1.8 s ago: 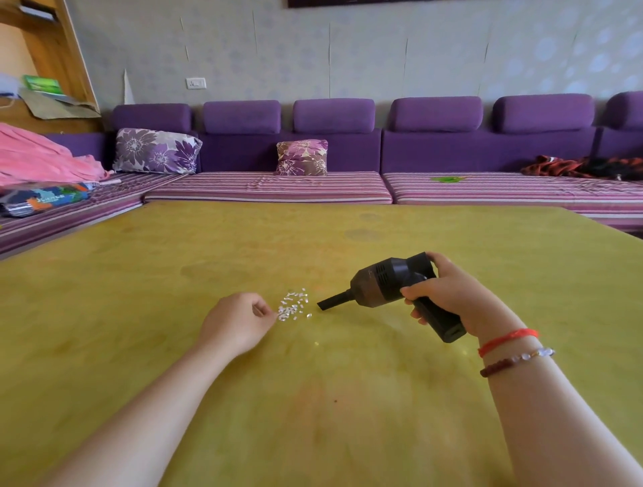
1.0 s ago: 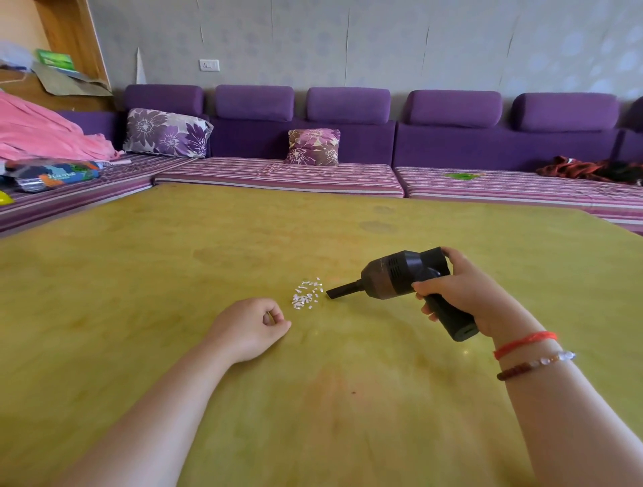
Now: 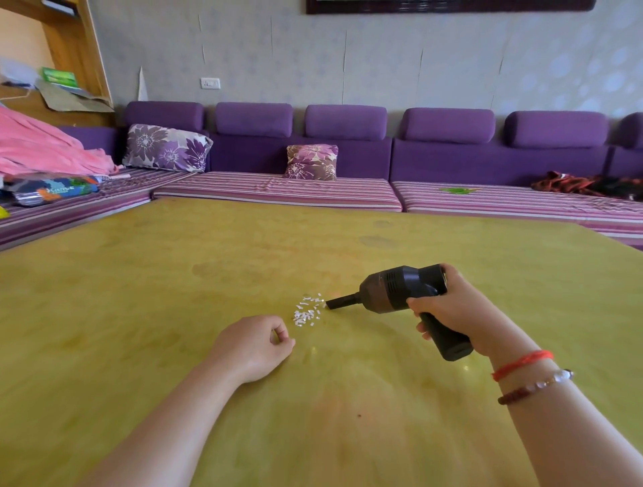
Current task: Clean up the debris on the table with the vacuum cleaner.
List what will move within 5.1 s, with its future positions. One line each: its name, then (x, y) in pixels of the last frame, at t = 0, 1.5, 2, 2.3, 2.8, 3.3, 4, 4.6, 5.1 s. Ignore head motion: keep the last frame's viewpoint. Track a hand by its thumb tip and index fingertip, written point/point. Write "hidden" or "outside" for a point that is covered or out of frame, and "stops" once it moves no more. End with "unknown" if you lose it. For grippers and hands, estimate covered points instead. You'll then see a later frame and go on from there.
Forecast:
black handheld vacuum cleaner: (402, 287) (395, 288) (393, 287) (393, 287) (393, 286) (395, 289) (394, 291) (396, 291) (389, 291)
left hand: (293, 334)/(283, 345) (304, 338)/(290, 353) (301, 338)/(289, 354) (300, 339)/(289, 354) (299, 339)/(288, 354) (304, 340)/(285, 351) (297, 346)/(276, 354) stops
right hand: (409, 304)/(420, 277) (399, 304)/(413, 282) (397, 305)/(411, 281) (398, 304)/(412, 281) (397, 305)/(410, 280) (399, 309)/(410, 282) (401, 310)/(410, 282) (406, 312)/(412, 282) (398, 311)/(405, 281)

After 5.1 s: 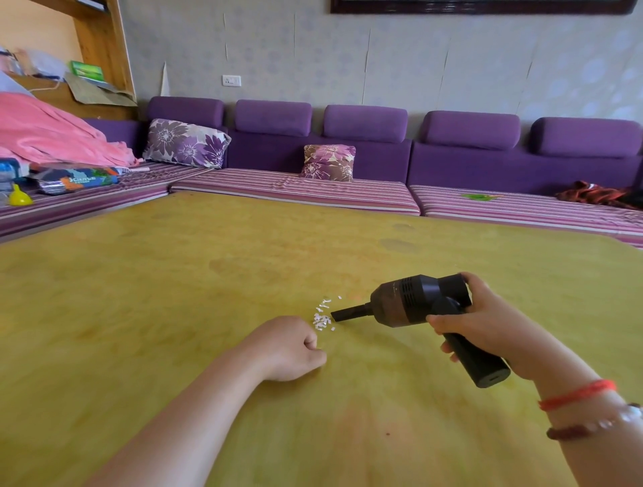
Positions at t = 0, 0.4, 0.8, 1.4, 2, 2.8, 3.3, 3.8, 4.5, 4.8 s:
black handheld vacuum cleaner: (419, 298) (417, 299) (422, 302) (423, 301) (415, 297) (410, 292) (404, 294) (403, 296) (399, 286) (399, 287)
left hand: (316, 351)/(295, 358) (318, 351)/(301, 363) (302, 341)/(274, 350) stops
right hand: (428, 321)/(437, 288) (424, 322)/(436, 289) (432, 325)/(440, 294) (432, 326)/(445, 283) (422, 320)/(438, 279) (419, 314)/(430, 267) (416, 317)/(426, 261) (413, 318)/(424, 261) (404, 311)/(427, 255) (404, 311)/(429, 255)

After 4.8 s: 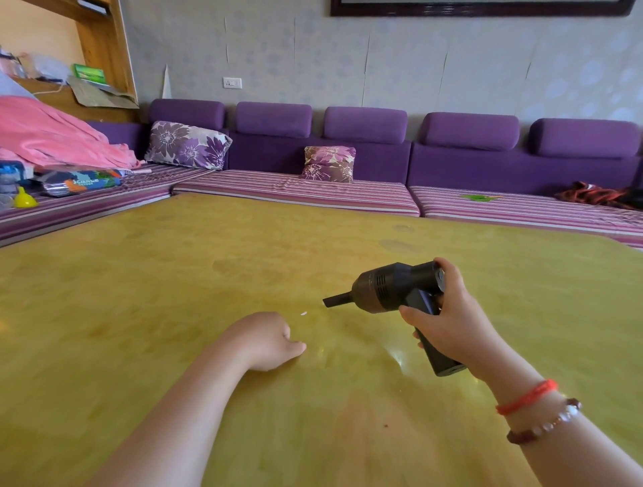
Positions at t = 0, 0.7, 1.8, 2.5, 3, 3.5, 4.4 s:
black handheld vacuum cleaner: (397, 286) (413, 279) (382, 289) (424, 269) (425, 267) (421, 269) (406, 306)
right hand: (402, 309)/(426, 256) (414, 302)/(447, 253) (390, 311)/(413, 254) (432, 295)/(467, 267) (430, 292)/(463, 273) (429, 294)/(462, 275) (411, 326)/(450, 299)

